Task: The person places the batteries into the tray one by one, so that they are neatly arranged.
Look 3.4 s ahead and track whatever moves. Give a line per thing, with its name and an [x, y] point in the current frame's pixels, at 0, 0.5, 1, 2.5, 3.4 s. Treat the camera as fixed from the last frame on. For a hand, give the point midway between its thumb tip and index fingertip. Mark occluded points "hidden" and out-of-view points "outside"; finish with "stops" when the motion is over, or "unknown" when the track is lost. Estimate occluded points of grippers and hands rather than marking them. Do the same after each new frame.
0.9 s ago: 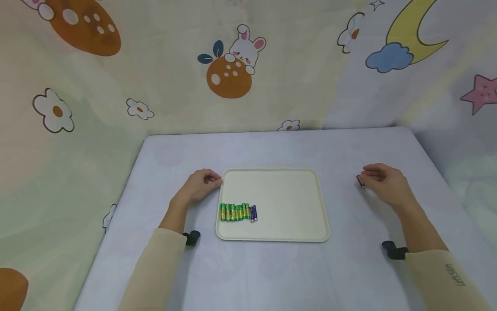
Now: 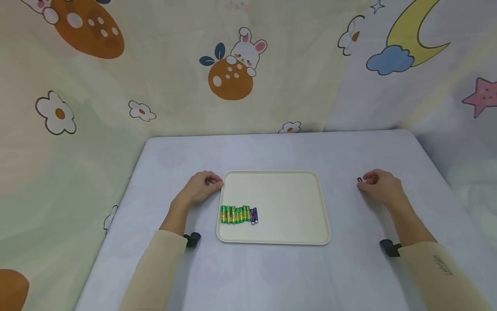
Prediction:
small purple battery: [360, 181] [353, 182] [335, 183] [259, 214] [259, 214]
right hand: [366, 182] [357, 184] [336, 183] [265, 213] [267, 211]

